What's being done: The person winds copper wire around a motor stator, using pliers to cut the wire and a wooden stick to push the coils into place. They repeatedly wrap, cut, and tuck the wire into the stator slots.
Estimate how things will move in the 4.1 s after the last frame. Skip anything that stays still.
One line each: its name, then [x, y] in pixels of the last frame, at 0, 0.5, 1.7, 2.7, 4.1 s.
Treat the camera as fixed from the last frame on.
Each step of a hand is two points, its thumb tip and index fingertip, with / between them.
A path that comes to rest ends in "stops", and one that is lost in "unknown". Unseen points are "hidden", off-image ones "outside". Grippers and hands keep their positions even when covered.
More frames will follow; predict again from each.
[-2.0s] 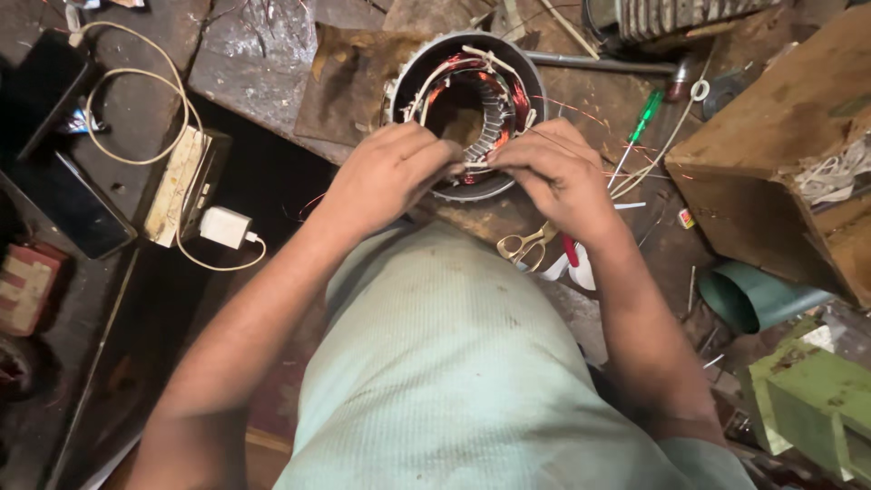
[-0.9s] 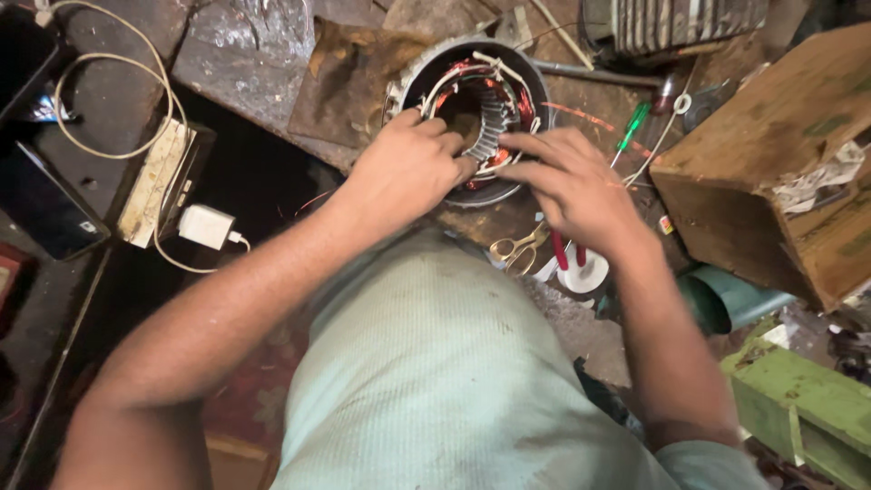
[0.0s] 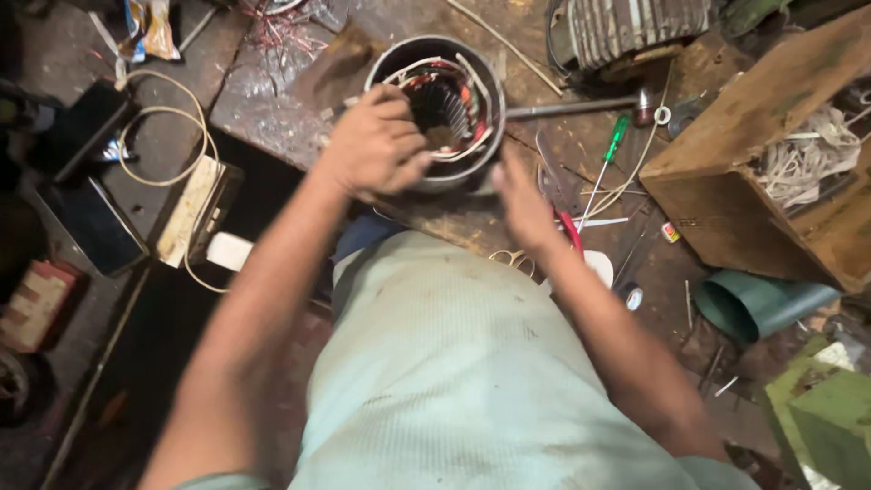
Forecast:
motor stator with copper windings: [435, 112] [416, 115] [419, 121] [410, 117] [410, 117]
thin copper wire: [534, 180] [486, 190] hidden [635, 148] hidden
left hand: [430, 156]/[419, 146] [422, 156]/[434, 127] [439, 62]/[462, 32] [364, 124]/[335, 108] [389, 189]/[416, 161]
right hand: [487, 161]/[500, 133] [475, 197]/[486, 158] [454, 153]/[456, 138] [668, 134]/[647, 142] [516, 312]/[501, 294]

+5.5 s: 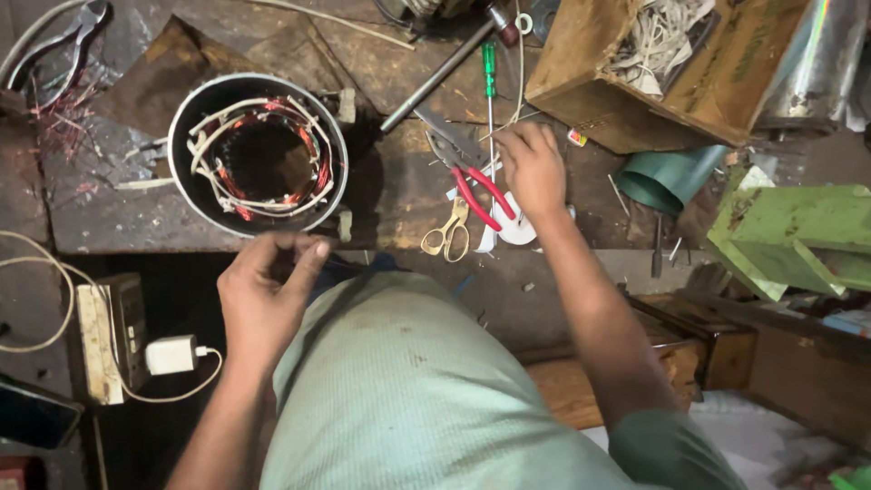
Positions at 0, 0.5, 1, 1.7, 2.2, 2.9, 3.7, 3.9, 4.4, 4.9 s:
brass-handled scissors: [456, 218] [456, 218] [456, 218] [456, 218] [457, 224] [475, 201] [467, 190] stops
long white insulation sleeve: [506, 127] [430, 164] [332, 211] [374, 271] [461, 118] [483, 119] [470, 89] stops
short white sleeve piece: hidden hidden hidden hidden hidden hidden [449, 228] [442, 180] [449, 198] [459, 224]
left hand: [320, 247]/[312, 243] [317, 246]/[311, 231] [327, 257]/[322, 238] [354, 294]/[350, 275] [422, 165]/[423, 162] [453, 153]/[446, 129] [433, 274]/[444, 254] [306, 232]/[310, 193] [355, 275]/[334, 257] [346, 237]/[347, 230]
right hand: [494, 143]/[490, 127] [543, 85]/[547, 73] [357, 226]/[351, 211] [400, 279]/[397, 268] [439, 245]/[465, 241] [470, 227]/[478, 236] [457, 216]/[443, 215] [438, 191]/[433, 183] [332, 244]/[304, 216] [530, 255]/[532, 252]

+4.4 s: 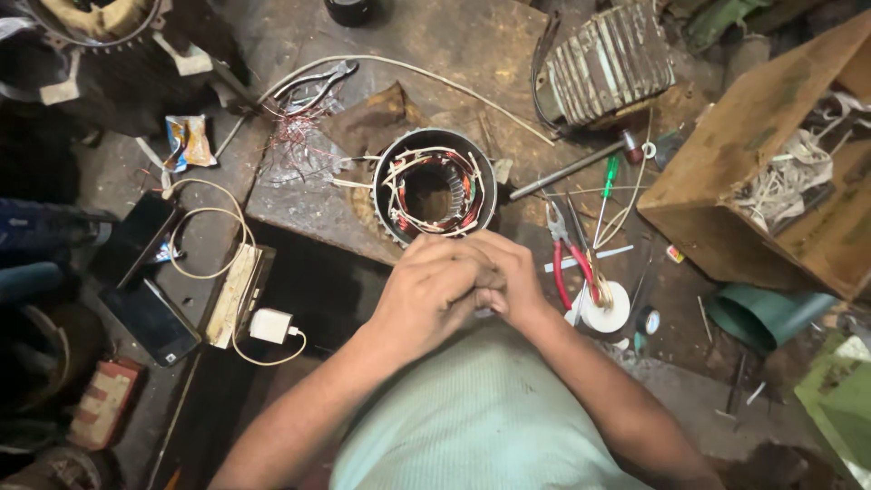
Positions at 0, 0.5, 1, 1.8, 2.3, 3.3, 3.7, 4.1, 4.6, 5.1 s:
short white sleeve piece: [570, 271] [586, 290] [612, 319] [636, 316] [639, 318] [504, 299] [462, 293] [447, 253] hidden hidden
thin copper wire: hidden hidden [545, 313] [551, 320] [553, 321] [504, 335] [486, 339] [488, 326] hidden hidden
left hand: [498, 301]/[492, 280] [497, 270]/[496, 266] [530, 328]/[521, 313] [526, 331]/[516, 316] [528, 334]/[518, 318] [504, 382]/[542, 368] [485, 409]/[494, 419] [484, 425]/[500, 448] [487, 434]/[500, 449] [437, 256]/[445, 247]
right hand: [465, 276]/[456, 247] [659, 328]/[660, 327] [589, 318]/[603, 307] [612, 319]/[625, 300] [614, 320]/[628, 303] [507, 360]/[520, 326] [473, 319]/[481, 302] [451, 268]/[455, 247] [441, 252]/[446, 241] [585, 205]/[588, 187]

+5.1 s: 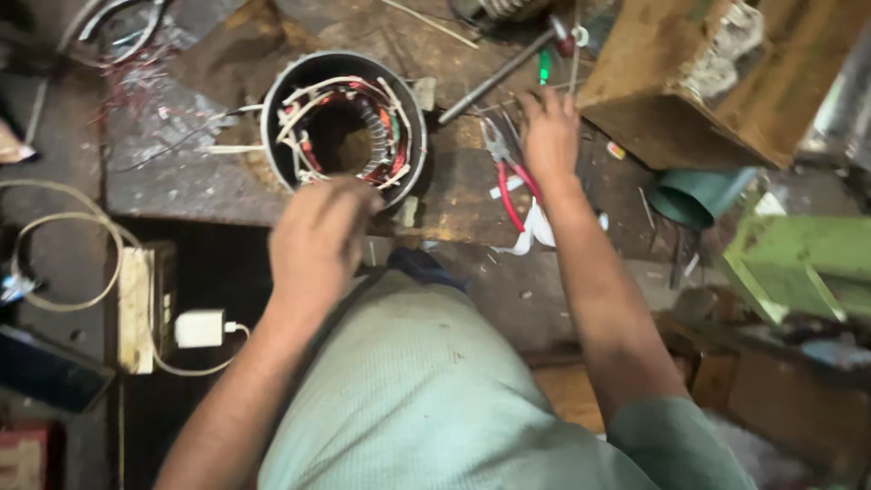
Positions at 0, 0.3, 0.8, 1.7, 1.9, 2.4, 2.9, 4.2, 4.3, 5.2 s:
brass-handled scissors: [537, 186] [537, 186] [537, 186] [534, 173] [524, 183] [513, 191] hidden [526, 125] stops
long white insulation sleeve: [524, 98] [489, 109] [408, 135] [526, 122] [531, 102] [522, 124] hidden hidden hidden [557, 95]
short white sleeve piece: hidden hidden hidden hidden hidden hidden [539, 182] [722, 263] [670, 252] [660, 245]
thin copper wire: hidden hidden hidden hidden hidden hidden hidden hidden [560, 205] [572, 229]
left hand: [365, 212]/[371, 200] [363, 232]/[350, 229] [413, 236]/[403, 226] [485, 155]/[485, 155] [484, 133]/[481, 133] [500, 142]/[490, 130] [552, 232]/[558, 215] [489, 200]/[502, 186] [524, 214]/[536, 198] [548, 238]/[540, 222]
right hand: [518, 109]/[518, 87] [551, 80]/[550, 61] [437, 148]/[434, 135] [539, 205]/[550, 187] [523, 211]/[532, 223] [514, 224]/[507, 234] [543, 189]/[518, 192] [669, 235]/[670, 231] [621, 228]/[626, 224] [624, 239]/[649, 229]

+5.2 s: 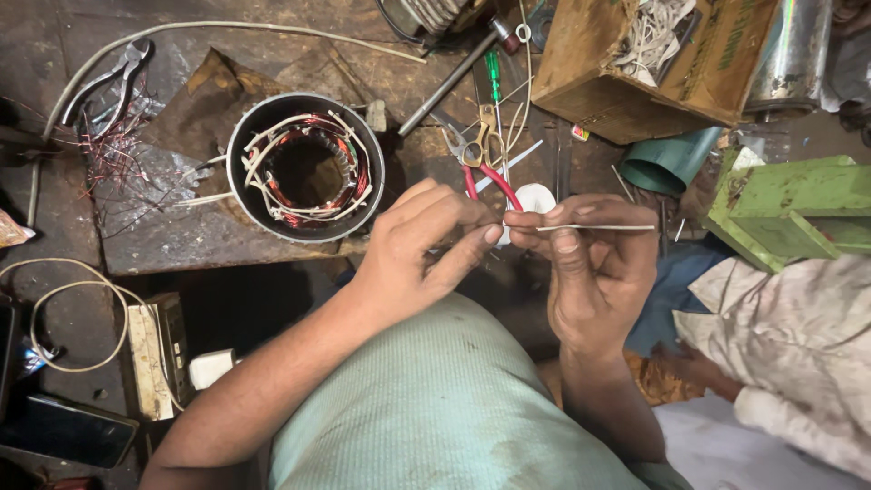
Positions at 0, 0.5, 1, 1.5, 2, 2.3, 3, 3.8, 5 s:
brass-handled scissors: [486, 125] [486, 125] [486, 125] [486, 125] [486, 125] [486, 125] [559, 166] [509, 194] [463, 149]
long white insulation sleeve: [509, 95] [509, 95] [509, 95] [509, 95] [509, 95] [509, 95] [497, 118] [483, 143] [506, 129]
short white sleeve piece: [596, 227] [497, 223] [464, 216] [378, 195] hidden hidden hidden hidden hidden
thin copper wire: [514, 226] [484, 240] [457, 252] [431, 264] hidden hidden hidden hidden [461, 216]
left hand: [494, 238]/[484, 224] [482, 247]/[471, 180] [479, 250]/[464, 180] [438, 330]/[451, 325] [413, 304]/[409, 277] [429, 275]/[417, 266] [486, 170]/[486, 157] [447, 168]/[449, 157] [463, 226]/[451, 224]
right hand: [562, 228]/[585, 213] [483, 230]/[494, 218] [448, 224]/[453, 212] [395, 214]/[397, 202] [412, 194]/[411, 170] [479, 168]/[486, 155] [549, 209]/[541, 204] [518, 220]/[515, 232] [480, 214]/[472, 207]

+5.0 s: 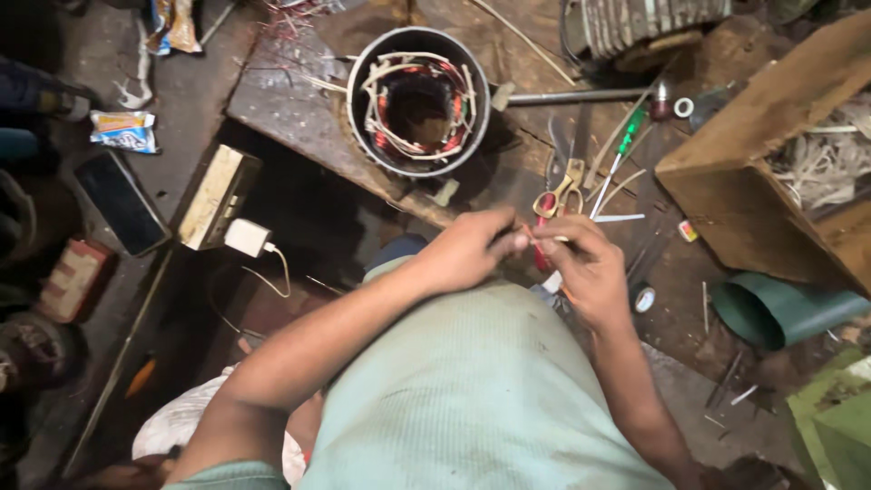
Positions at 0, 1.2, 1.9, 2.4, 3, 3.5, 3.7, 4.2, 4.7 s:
brass-handled scissors: [572, 177] [572, 177] [572, 177] [572, 177] [572, 177] [572, 177] [572, 177] [586, 164] hidden
short white sleeve piece: [551, 238] [516, 247] [525, 271] [497, 265] [421, 220] [423, 163] [418, 158] hidden hidden
thin copper wire: [525, 231] [453, 226] [443, 236] [446, 238] [432, 305] [434, 209] hidden hidden hidden
left hand: [522, 241]/[512, 234] [433, 232]/[424, 217] [421, 232]/[411, 222] [420, 234]/[417, 223] [391, 305]/[419, 295] [414, 319]/[440, 307] [403, 240]/[432, 233] [430, 160]/[420, 149] [432, 163]/[426, 142]
right hand: [545, 244]/[541, 233] [502, 248]/[518, 243] [509, 272]/[536, 266] [480, 264]/[504, 258] [423, 233]/[427, 198] [411, 156]/[422, 156] [413, 197]/[432, 166] [555, 183]/[572, 154] [546, 149]/[569, 128]

